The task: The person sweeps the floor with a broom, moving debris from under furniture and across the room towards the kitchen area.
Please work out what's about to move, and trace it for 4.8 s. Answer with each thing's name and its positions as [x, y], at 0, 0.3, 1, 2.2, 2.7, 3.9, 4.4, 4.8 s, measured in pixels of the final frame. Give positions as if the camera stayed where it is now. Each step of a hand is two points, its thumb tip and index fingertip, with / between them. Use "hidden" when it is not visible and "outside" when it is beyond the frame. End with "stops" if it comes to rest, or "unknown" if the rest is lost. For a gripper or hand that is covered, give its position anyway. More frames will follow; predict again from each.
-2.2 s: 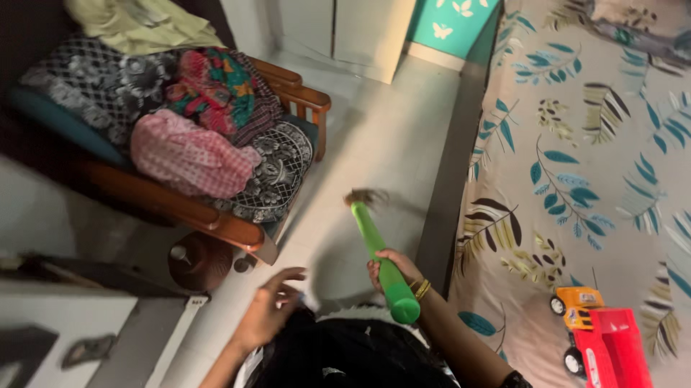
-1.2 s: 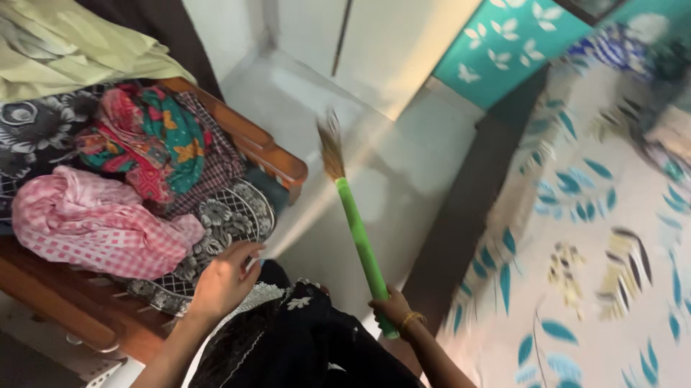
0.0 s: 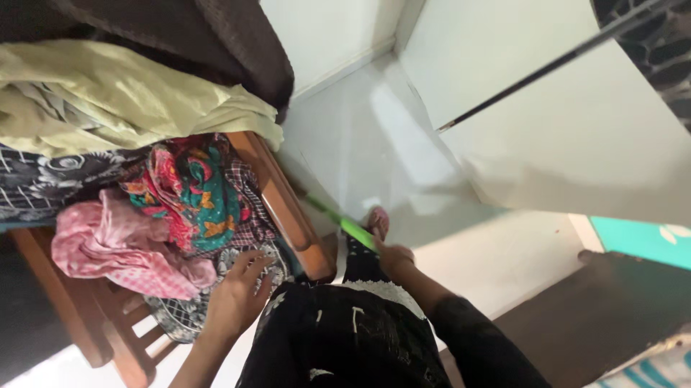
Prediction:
green-handled grass broom: [318, 205] [326, 173] [306, 166] [429, 133] [462, 233] [531, 245] [571, 270] [614, 237]
left hand: [270, 277]/[272, 260] [280, 275]/[275, 259] [306, 270]/[298, 257] [353, 170]/[358, 156] [435, 83]/[447, 80] [618, 245]/[622, 248] outside [690, 237]/[690, 246]
right hand: [385, 258]/[376, 234] [356, 225]/[357, 210] [327, 198]/[323, 188] [408, 176]/[413, 173] [424, 253]/[429, 259] [472, 278]/[478, 281] [496, 259]/[490, 271] [586, 227]/[578, 224]

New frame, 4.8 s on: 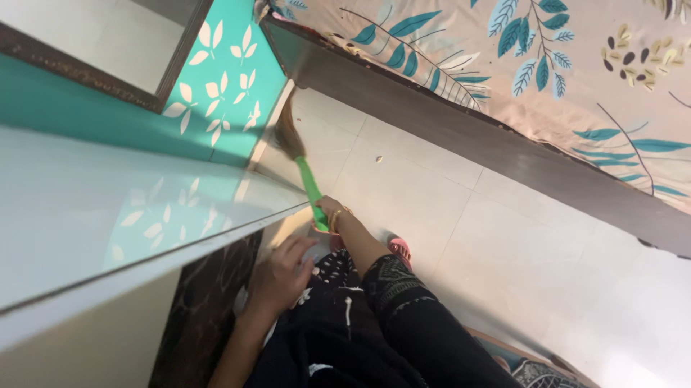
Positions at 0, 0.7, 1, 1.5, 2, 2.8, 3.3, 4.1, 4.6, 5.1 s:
green-handled grass broom: [304, 170] [322, 193] [388, 207] [425, 212] [438, 250] [453, 327] [548, 299] [526, 261] [346, 189] [492, 202]
left hand: [311, 261]/[314, 243] [324, 235]/[325, 222] [322, 230]/[321, 216] [325, 232]/[320, 219] [336, 257]/[332, 239] [408, 342]/[403, 321] [426, 344]/[421, 324] [389, 271]/[385, 251] [326, 211]/[325, 200] [311, 204]/[307, 195]
right hand: [314, 203]/[313, 204] [364, 262]/[368, 242] [406, 257]/[410, 252] [417, 311]/[435, 293] [456, 312]/[458, 304] [501, 376]/[494, 352] [535, 380]/[539, 371] [524, 324]/[527, 319] [386, 207]/[387, 208] [473, 242]/[474, 244]

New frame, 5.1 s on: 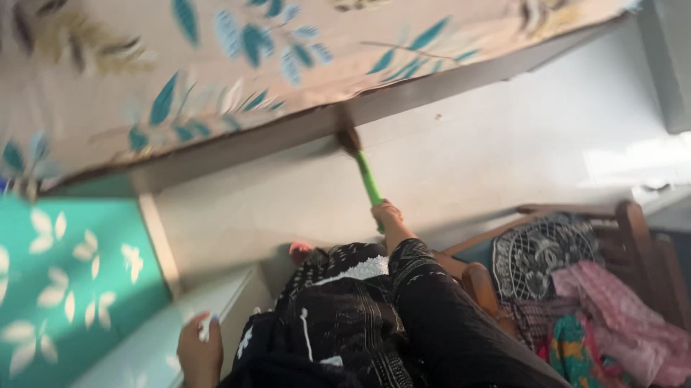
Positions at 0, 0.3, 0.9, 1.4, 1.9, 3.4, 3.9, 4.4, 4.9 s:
green-handled grass broom: [363, 167] [439, 138] [491, 164] [485, 159] [552, 157] [484, 133] [421, 113] [474, 97] [538, 143]
left hand: [214, 319]/[205, 313] [224, 265]/[215, 256] [419, 148]/[416, 137] [454, 126]/[453, 117] [462, 89]/[464, 82] [524, 45]/[529, 39] [521, 41]/[524, 36] stops
right hand: [376, 210]/[379, 207] [421, 199]/[436, 192] [505, 219]/[505, 210] [505, 235]/[507, 218] [543, 210]/[548, 205] [485, 201]/[493, 204] [440, 143]/[445, 137] [454, 136]/[456, 145] [528, 200]/[532, 210]

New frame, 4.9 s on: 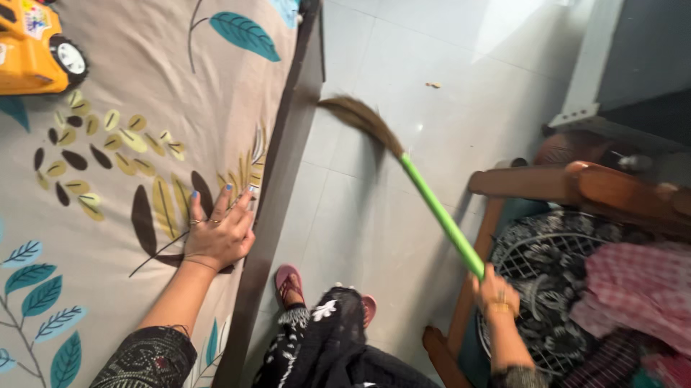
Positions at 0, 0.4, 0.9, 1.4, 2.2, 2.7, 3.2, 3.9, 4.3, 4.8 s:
green-handled grass broom: [415, 175] [424, 122] [427, 362] [464, 272] [397, 127] [422, 141] [392, 12] [362, 11] [523, 98] outside
left hand: [247, 224]/[240, 217] [248, 226]/[245, 216] [242, 234]/[239, 223] [246, 232]/[253, 211] [266, 122]/[270, 72] [279, 63]/[265, 2] [288, 45]/[294, 8] [285, 47]/[290, 14] [284, 51]/[290, 23] [281, 49]/[285, 18]
right hand: [469, 274]/[484, 272] [429, 269]/[445, 266] [374, 386]/outside [398, 357]/[418, 347] [375, 269]/[407, 239] [367, 213]/[385, 205] [383, 175]/[410, 138] [393, 152]/[409, 122] [469, 133]/[473, 136] [406, 80]/[426, 52]

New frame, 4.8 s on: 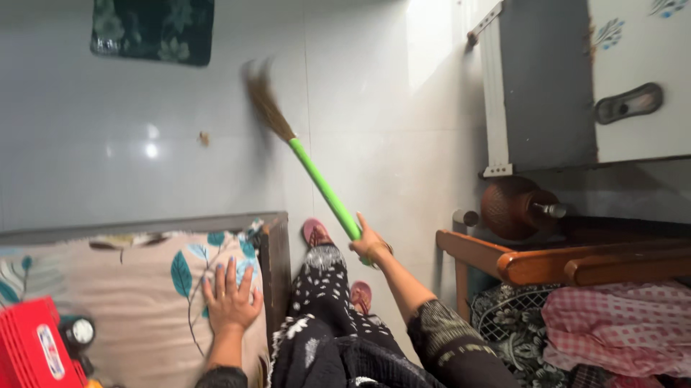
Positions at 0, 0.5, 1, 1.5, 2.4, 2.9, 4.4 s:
green-handled grass broom: [303, 156] [465, 179] [490, 135] [434, 49] outside outside [360, 52]
left hand: [255, 289]/[251, 267] [234, 234]/[231, 224] [299, 206]/[298, 198] [365, 108]/[361, 102] outside [405, 98]/[390, 95] [336, 263]/[326, 261]
right hand: [353, 247]/[362, 212] [430, 200]/[432, 209] [446, 139]/[441, 148] [476, 131]/[472, 116] outside [443, 30]/[430, 28] [371, 82]/[373, 87]

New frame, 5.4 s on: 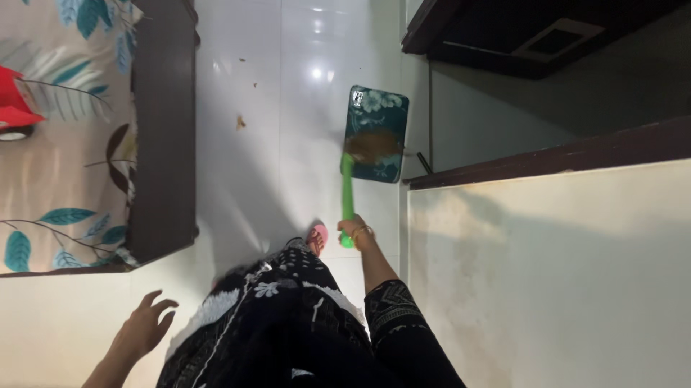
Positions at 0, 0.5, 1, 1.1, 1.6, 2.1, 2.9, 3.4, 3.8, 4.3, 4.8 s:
green-handled grass broom: [347, 170] [404, 149] [392, 76] [408, 84] [345, 19] outside [305, 140] outside [351, 107] [359, 26] [361, 118]
left hand: [174, 312]/[176, 303] [193, 257]/[195, 253] [210, 151]/[214, 150] [210, 141]/[213, 138] [236, 145]/[238, 140] [348, 154]/[343, 153] [432, 209]/[424, 211] [420, 125]/[413, 126] [454, 134]/[444, 140] [475, 144]/[466, 152] [476, 138]/[467, 149]
right hand: [336, 225]/[338, 223] [383, 216]/[391, 209] [395, 186]/[410, 164] [396, 168]/[408, 157] [359, 65]/[361, 70] [429, 16]/[429, 8] [357, 112]/[350, 111] outside [410, 49]/[389, 52] [405, 4]/[405, 1] [426, 71]/[406, 69]

